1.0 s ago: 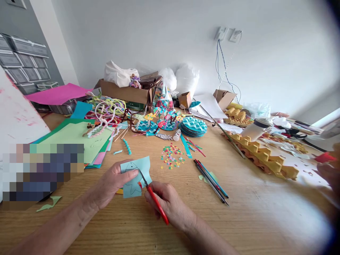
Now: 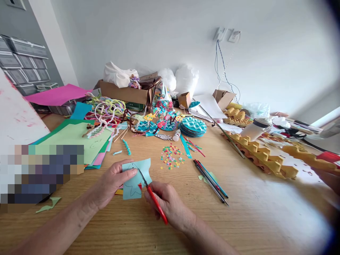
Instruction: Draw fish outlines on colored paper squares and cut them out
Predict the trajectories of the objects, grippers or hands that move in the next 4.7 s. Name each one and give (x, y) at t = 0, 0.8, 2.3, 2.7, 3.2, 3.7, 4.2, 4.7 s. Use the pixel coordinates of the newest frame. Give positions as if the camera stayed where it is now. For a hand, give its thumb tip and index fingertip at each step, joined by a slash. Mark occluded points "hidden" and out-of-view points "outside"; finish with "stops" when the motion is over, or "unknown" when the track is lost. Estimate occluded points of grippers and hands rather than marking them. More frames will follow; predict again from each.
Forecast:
light blue paper with fish outline: (133, 180) (134, 180) (132, 182) (133, 183) (133, 184) (133, 186) stops

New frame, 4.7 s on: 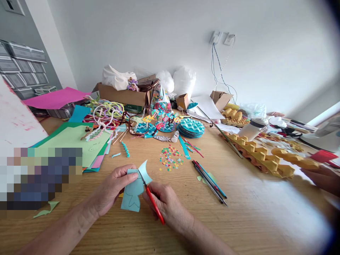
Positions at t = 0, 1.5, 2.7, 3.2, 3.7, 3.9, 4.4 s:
red-handled scissors: (149, 194) (151, 204) (154, 205) stops
light blue paper offcut: (144, 172) (145, 166) (174, 158) (220, 174) (214, 177) stops
left hand: (142, 174)/(135, 181) (133, 174)/(132, 168) (132, 177)/(131, 172) (134, 179)/(131, 172) (135, 178)/(131, 171) (136, 178)/(133, 172) (135, 176)/(133, 174)
right hand: (141, 192)/(151, 205) (159, 205)/(157, 204) (177, 158)/(172, 152) (222, 173)/(219, 172) (219, 177)/(214, 176) (218, 177)/(213, 176) (178, 201)/(173, 200)

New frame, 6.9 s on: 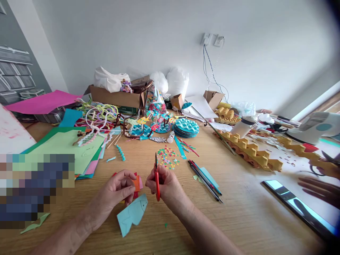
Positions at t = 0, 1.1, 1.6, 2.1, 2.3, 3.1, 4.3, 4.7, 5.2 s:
red-handled scissors: (157, 179) (147, 192) (153, 186) (157, 184) (168, 175) (167, 177) (165, 186) stops
light blue paper with fish outline: (132, 215) (139, 216) (140, 211) (141, 201) (140, 191) hidden (137, 161) stops
left hand: (138, 185)/(136, 183) (134, 221)/(142, 205) (133, 213)/(139, 205) (136, 199)/(133, 197) (117, 169)/(123, 172) unknown
right hand: (145, 183)/(151, 181) (146, 197)/(146, 196) (154, 193)/(154, 189) (154, 193)/(156, 188) (157, 186)/(161, 177) (153, 175)/(158, 177) (152, 173)/(157, 188) stops

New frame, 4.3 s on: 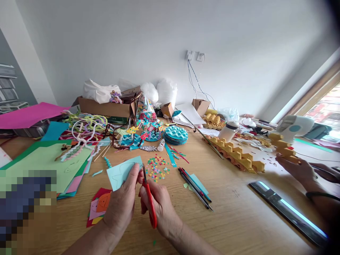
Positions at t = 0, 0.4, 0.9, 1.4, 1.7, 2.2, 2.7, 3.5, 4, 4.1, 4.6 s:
red-handled scissors: (150, 198) (150, 198) (150, 197) (150, 197) (150, 196) (150, 197) (149, 196) (145, 200) (144, 201) stops
light blue paper with fish outline: (123, 173) (124, 173) (124, 173) (125, 173) (125, 173) (125, 173) (124, 173) (119, 176) (117, 178) (116, 178) (113, 178)
left hand: (134, 181)/(137, 166) (131, 183)/(137, 166) (133, 184)/(138, 167) (135, 182)/(138, 167) (136, 182)/(139, 168) (135, 183)/(138, 167) (135, 182)/(137, 169) (131, 184)/(132, 173) (129, 178)/(131, 172) (129, 176)/(131, 174) (131, 173)/(132, 181)
right hand: (137, 185)/(142, 201) (137, 186)/(142, 202) (137, 185)/(142, 201) (137, 185)/(142, 201) (136, 185)/(142, 202) (137, 185)/(143, 201) (137, 186)/(143, 201) (133, 190)/(141, 206) (131, 193)/(140, 208) (130, 193)/(140, 208) (128, 194)/(138, 211)

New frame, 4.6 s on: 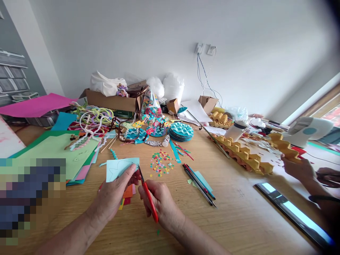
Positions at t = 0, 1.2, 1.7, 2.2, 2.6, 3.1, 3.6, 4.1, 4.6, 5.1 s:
red-handled scissors: (148, 195) (145, 196) (143, 199) stops
light blue paper with fish outline: (121, 169) (117, 166) (114, 170) stops
left hand: (138, 165)/(138, 173) (131, 168)/(133, 176) (129, 172)/(131, 178) (129, 173)/(132, 180) (132, 174)/(132, 179) (131, 174)/(133, 179) (131, 174)/(133, 180) (130, 174)/(133, 180) (129, 176)/(131, 181) (127, 174)/(129, 178)
right hand: (135, 186)/(143, 201) (132, 190)/(144, 205) (130, 193)/(142, 208) (130, 195)/(139, 209) (131, 195)/(137, 208) (130, 195)/(138, 208) (131, 195)/(141, 208) stops

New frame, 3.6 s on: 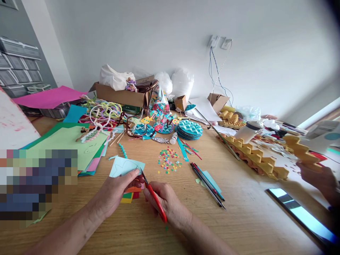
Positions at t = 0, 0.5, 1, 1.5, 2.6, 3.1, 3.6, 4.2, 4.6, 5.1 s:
left hand: (142, 170)/(143, 175) (141, 170)/(143, 176) (140, 171)/(142, 177) (138, 169)/(139, 174) (138, 170)/(139, 175) (139, 171)/(137, 172) stops

